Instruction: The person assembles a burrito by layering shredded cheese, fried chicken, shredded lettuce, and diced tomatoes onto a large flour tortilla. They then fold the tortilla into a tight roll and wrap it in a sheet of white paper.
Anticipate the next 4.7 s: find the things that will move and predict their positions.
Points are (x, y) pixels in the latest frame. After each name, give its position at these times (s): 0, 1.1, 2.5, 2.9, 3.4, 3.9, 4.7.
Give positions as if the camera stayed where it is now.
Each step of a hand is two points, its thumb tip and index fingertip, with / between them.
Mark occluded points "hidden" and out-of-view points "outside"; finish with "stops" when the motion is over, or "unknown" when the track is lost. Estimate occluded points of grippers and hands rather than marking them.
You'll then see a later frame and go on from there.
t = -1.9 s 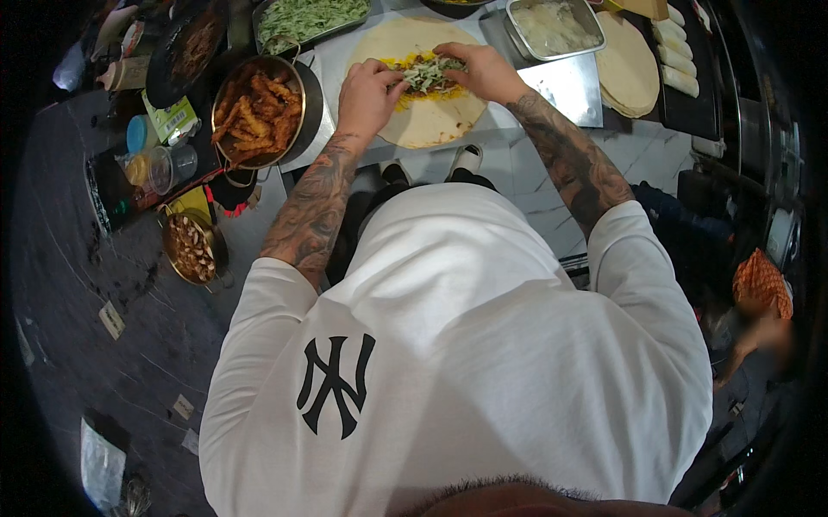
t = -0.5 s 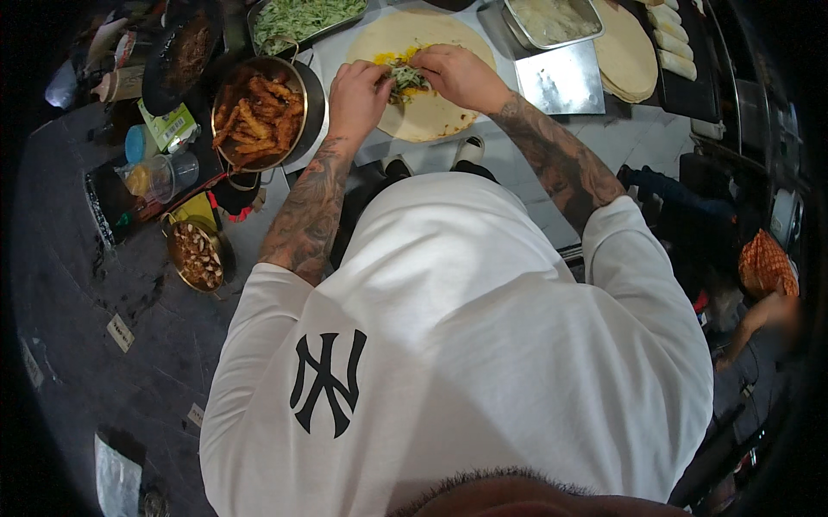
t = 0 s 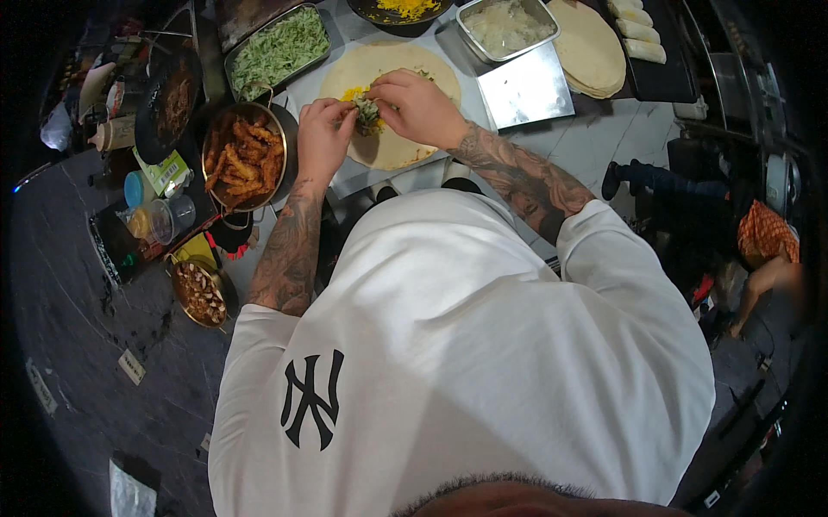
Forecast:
handful of shredded lettuce: (366, 111) (387, 102) stops
pinch of chopped onion: hidden hidden hidden hidden hidden (496, 41) (384, 99)
left hand: (354, 114)/(351, 104) (348, 120)/(338, 100) (338, 122)/(334, 110) (340, 118)/(337, 108) (348, 106)/(343, 104) (334, 113)/(329, 108) (373, 109)/(371, 100)
right hand: (382, 108)/(374, 99) (494, 43)/(498, 36) (365, 95)/(358, 86) (414, 62)/(413, 53) (482, 25)/(490, 26) (493, 29)/(499, 31) (394, 98)/(387, 85)

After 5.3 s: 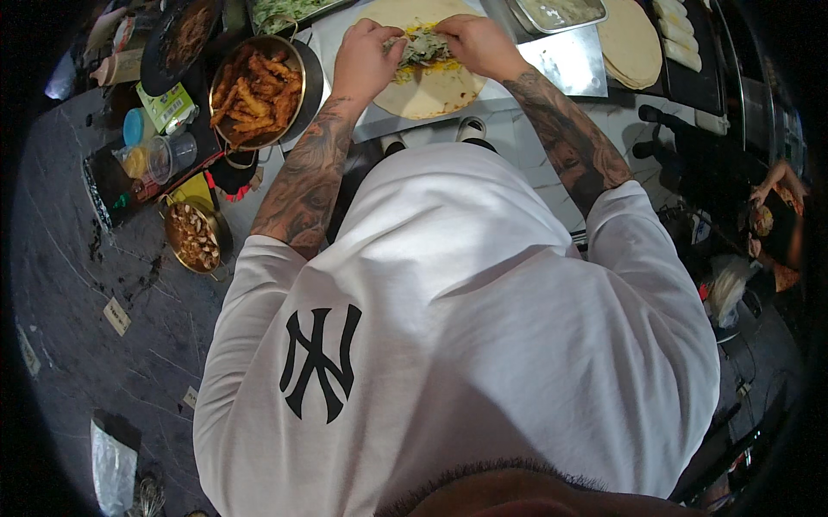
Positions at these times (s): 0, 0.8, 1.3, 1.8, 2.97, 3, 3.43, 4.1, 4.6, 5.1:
pinch of chopped onion: hidden hidden (549, 17) (486, 6) (453, 42) stops
left hand: (405, 44)/(401, 34) (371, 49)/(366, 40) (369, 48)/(363, 39) (371, 54)/(366, 47) (370, 46)/(367, 37) (370, 46)/(366, 37) (379, 51)/(375, 46) (391, 46)/(395, 30) (360, 62)/(345, 47) (356, 103)/(338, 95)
right hand: (448, 39)/(438, 29) (529, 10)/outside (548, 16)/(544, 8) (484, 9)/(483, 1) (468, 47)/(463, 42) (467, 48)/(462, 43) (465, 33)/(468, 27) (422, 56)/(425, 50) outside outside

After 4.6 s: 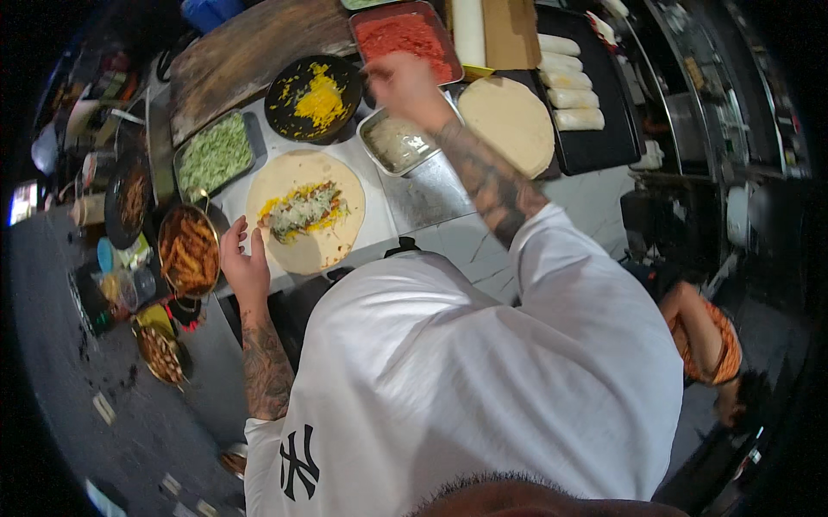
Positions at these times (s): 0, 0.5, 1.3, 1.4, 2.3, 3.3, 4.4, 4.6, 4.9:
pinch of diced tomatoes: hidden hidden (395, 65) (411, 60) (268, 220) (304, 205) (293, 211) stops
left hand: (255, 232)/(243, 219) (255, 271)/(243, 263) (256, 269)/(246, 261) (256, 265)/(246, 257) (260, 252)/(253, 242) (298, 212)/(298, 202) (279, 221)/(275, 212) (282, 214)/(275, 203) (271, 219)/(262, 210)
right hand: (370, 85)/(365, 74) (401, 68)/(403, 61) (395, 64)/(394, 58) (408, 55)/(409, 54) (279, 220)/(276, 215) (324, 199)/(320, 192) (322, 205)/(318, 200) (321, 185)/(316, 180) (395, 66)/(393, 55)

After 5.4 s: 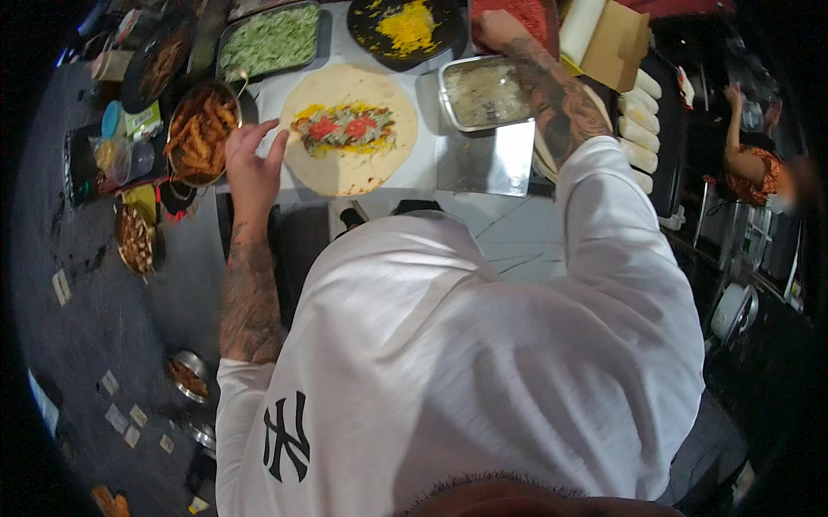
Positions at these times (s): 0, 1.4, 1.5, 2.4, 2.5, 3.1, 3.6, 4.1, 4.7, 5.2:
pinch of diced tomatoes: (480, 32) (466, 26) (403, 54) (359, 120) (362, 121) (369, 123) (357, 118) (355, 120) stops
left hand: (287, 132)/(278, 120) (290, 131)/(283, 120) (294, 131)/(287, 119) (314, 127)/(310, 116) (315, 127)/(312, 117) (313, 125)/(315, 115) (330, 126)/(332, 117) (319, 127)/(321, 117) (319, 123)/(320, 114) (321, 122)/(332, 108)
right hand: (480, 33)/(482, 28) (464, 19)/(462, 20) (406, 51)/(403, 50) (378, 125)/(373, 117) (383, 125)/(378, 117) (396, 123)/(392, 109) (363, 125)/(359, 117) (340, 126)/(340, 119) (365, 111)/(360, 102) (369, 112)/(363, 101)

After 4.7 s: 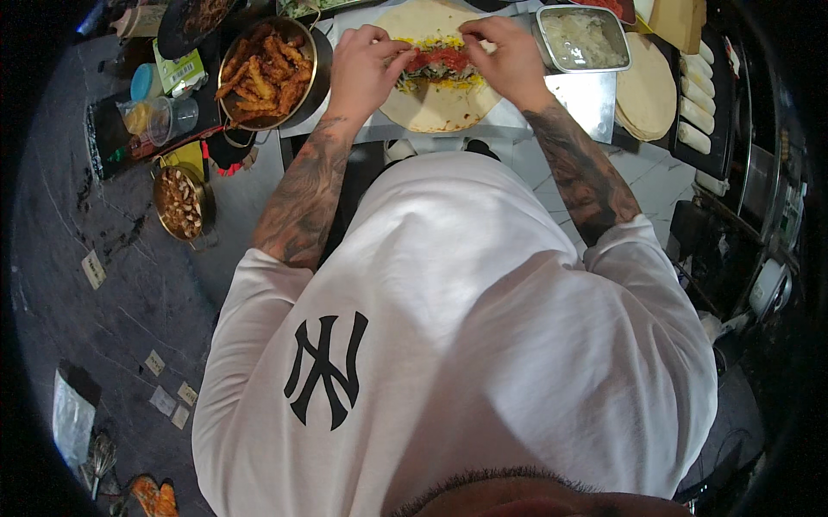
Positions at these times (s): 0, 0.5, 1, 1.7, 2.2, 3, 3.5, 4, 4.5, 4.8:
left hand: (409, 57)/(407, 48) (411, 56)/(423, 42) (410, 58)/(409, 39) (411, 108)/(409, 89) (448, 108)/(437, 97) (450, 93)/(440, 75) (412, 66)/(419, 56) (423, 69)/(431, 51) (409, 71)/(414, 47) (384, 91)/(380, 75)
right hand: (462, 45)/(455, 36) (468, 46)/(461, 34) (458, 56)/(452, 43) (487, 107)/(483, 98) (474, 120)/(477, 113) (471, 93)/(481, 91) (461, 66)/(459, 57) (450, 60)/(445, 49) (459, 64)/(456, 50) (494, 78)/(494, 66)

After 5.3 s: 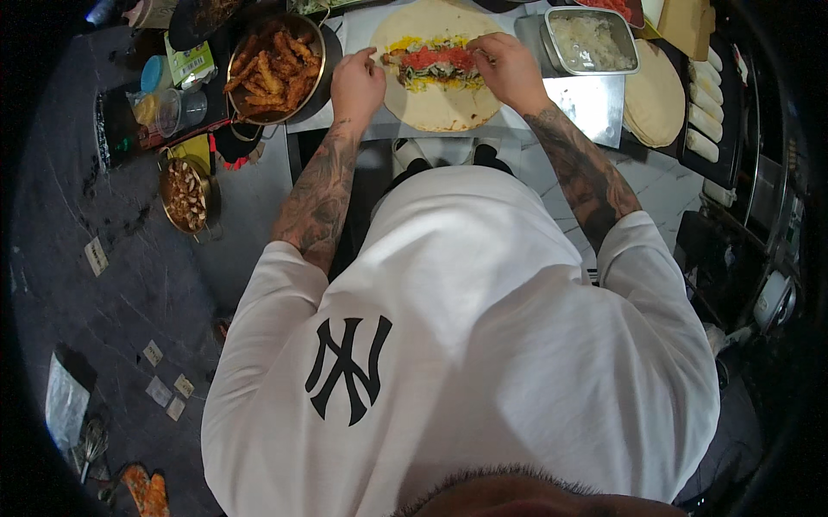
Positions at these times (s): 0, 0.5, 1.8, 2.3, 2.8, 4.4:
left hand: (380, 62)/(376, 50) (397, 60)/(393, 56) (375, 70)/(359, 53) (386, 68)/(383, 53) (383, 88)/(390, 56) (400, 78)/(387, 48)
right hand: (478, 54)/(473, 43) (498, 60)/(497, 48) (513, 74)/(526, 56) (499, 77)/(495, 64) (498, 93)/(492, 56) (476, 78)/(495, 49)

